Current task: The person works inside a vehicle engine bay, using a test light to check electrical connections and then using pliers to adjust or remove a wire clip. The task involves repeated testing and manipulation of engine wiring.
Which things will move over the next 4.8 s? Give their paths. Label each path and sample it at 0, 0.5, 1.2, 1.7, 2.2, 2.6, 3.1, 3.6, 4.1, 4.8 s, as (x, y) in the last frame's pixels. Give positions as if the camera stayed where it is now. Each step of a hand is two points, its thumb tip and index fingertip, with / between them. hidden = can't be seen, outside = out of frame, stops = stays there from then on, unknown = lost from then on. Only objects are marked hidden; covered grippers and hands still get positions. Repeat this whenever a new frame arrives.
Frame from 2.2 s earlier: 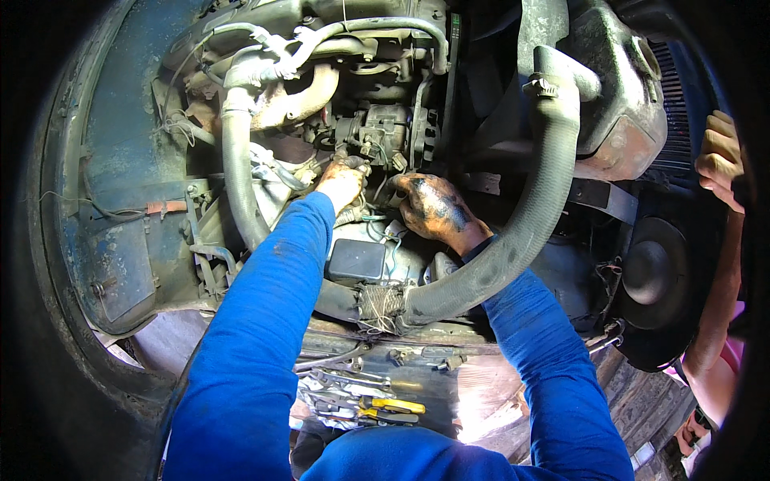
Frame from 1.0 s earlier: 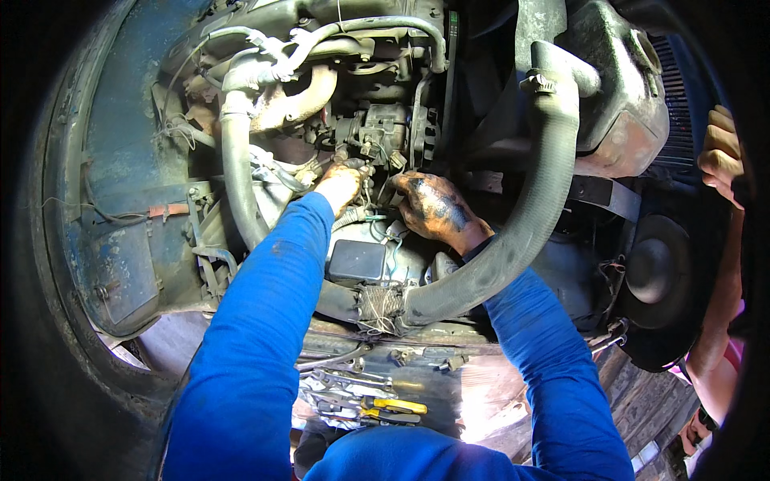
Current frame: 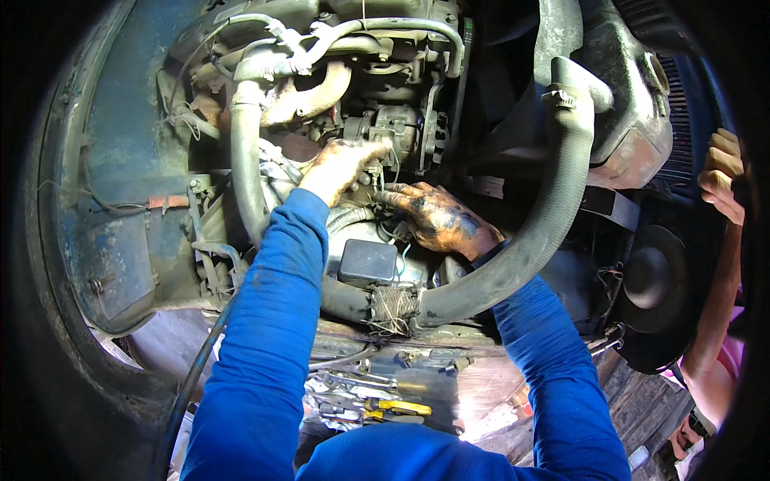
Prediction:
left hand: (379, 145)/(379, 157) (356, 172)/(351, 179) (375, 179)/(377, 176) (374, 207)/(370, 174) (383, 190)/(381, 180) (372, 200)/(371, 188) (370, 169)/(371, 165) (363, 176)/(362, 160) (363, 160)/(362, 155) (362, 158)/(347, 145)
right hand: (410, 220)/(382, 195) (429, 194)/(433, 184) (406, 203)/(402, 186) (402, 205)/(396, 195) (401, 200)/(394, 186) (394, 196)/(396, 193) (396, 193)/(404, 186) (396, 194)/(409, 183) (395, 193)/(406, 184) (459, 209)/(463, 183)

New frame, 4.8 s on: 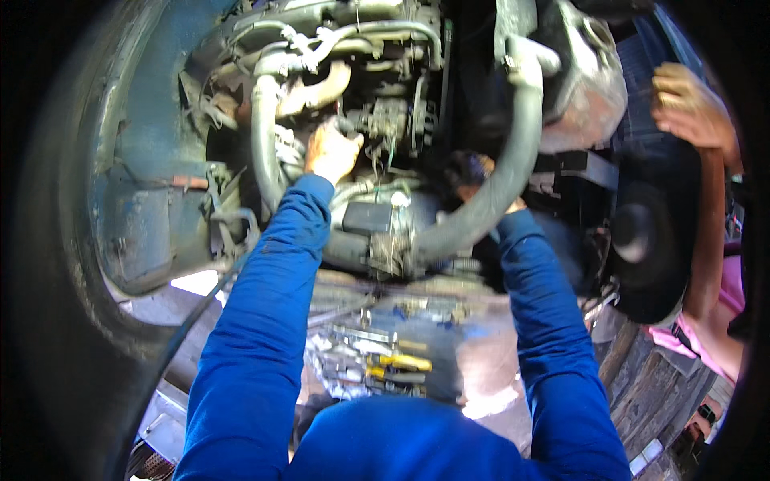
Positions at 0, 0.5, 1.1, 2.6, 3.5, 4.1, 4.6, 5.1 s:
left hand: (362, 141)/(349, 131) (311, 327)/(304, 312) (345, 330)/(343, 303) (360, 167)/(355, 167) (364, 166)/(359, 168) (338, 158)/(338, 159) (334, 159)/(331, 162) (332, 161)/(328, 164)
right hand: (451, 185)/(453, 163) (450, 319)/(449, 305) (419, 326)/(421, 309) (434, 171)/(430, 163) (387, 165)/(387, 159) (359, 167)/(363, 160) stops

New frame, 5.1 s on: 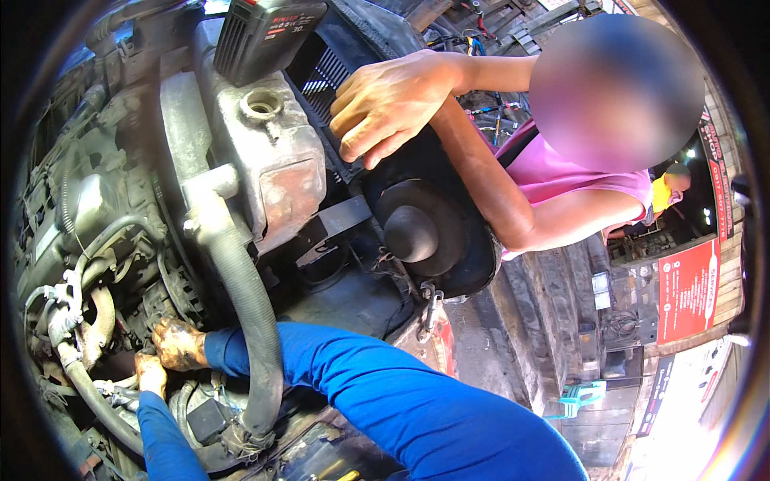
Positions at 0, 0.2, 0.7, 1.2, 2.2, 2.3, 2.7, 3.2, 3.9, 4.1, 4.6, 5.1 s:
left hand: (156, 360)/(156, 364) (163, 363)/(159, 364) (172, 358)/(170, 365) (173, 356)/(171, 359) (173, 356)/(172, 357) (173, 355)/(172, 357) (173, 355)/(172, 357) (173, 354)/(171, 355) (172, 353)/(171, 355) (173, 354)/(172, 356) (173, 345)/(176, 343) (169, 353)/(168, 345)
right hand: (171, 359)/(170, 349) (172, 361)/(172, 357) (176, 352)/(169, 343) (186, 351)/(169, 340) (180, 347)/(172, 341) (180, 346)/(173, 341) (180, 345)/(174, 340) (191, 348)/(173, 338) (183, 345)/(174, 342) (183, 345)/(172, 340) (212, 314)/(195, 305) (352, 373)/(344, 366)

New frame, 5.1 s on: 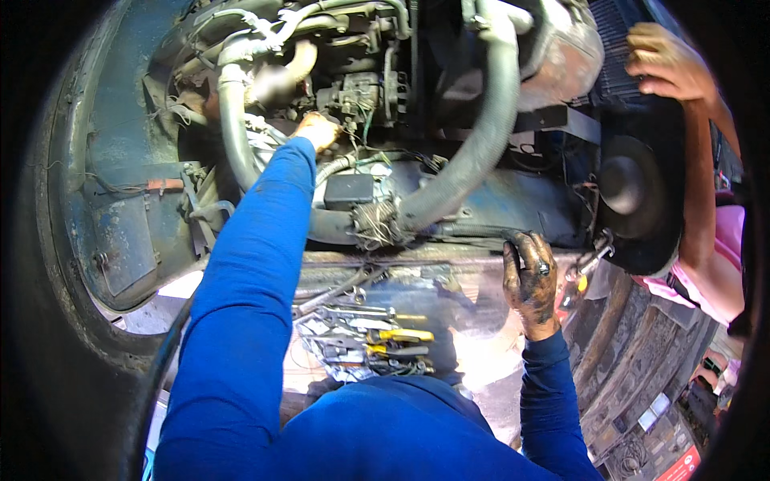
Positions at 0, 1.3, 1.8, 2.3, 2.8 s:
left hand: (333, 138)/(335, 132) (305, 313)/(293, 296) (283, 319)/(271, 305) (295, 331)/(284, 315) (309, 357)/(298, 345)
right hand: (509, 248)/(510, 235) (405, 286)/(394, 272) (376, 330)/(373, 316) (422, 320)/(426, 285) (414, 339)/(413, 319)

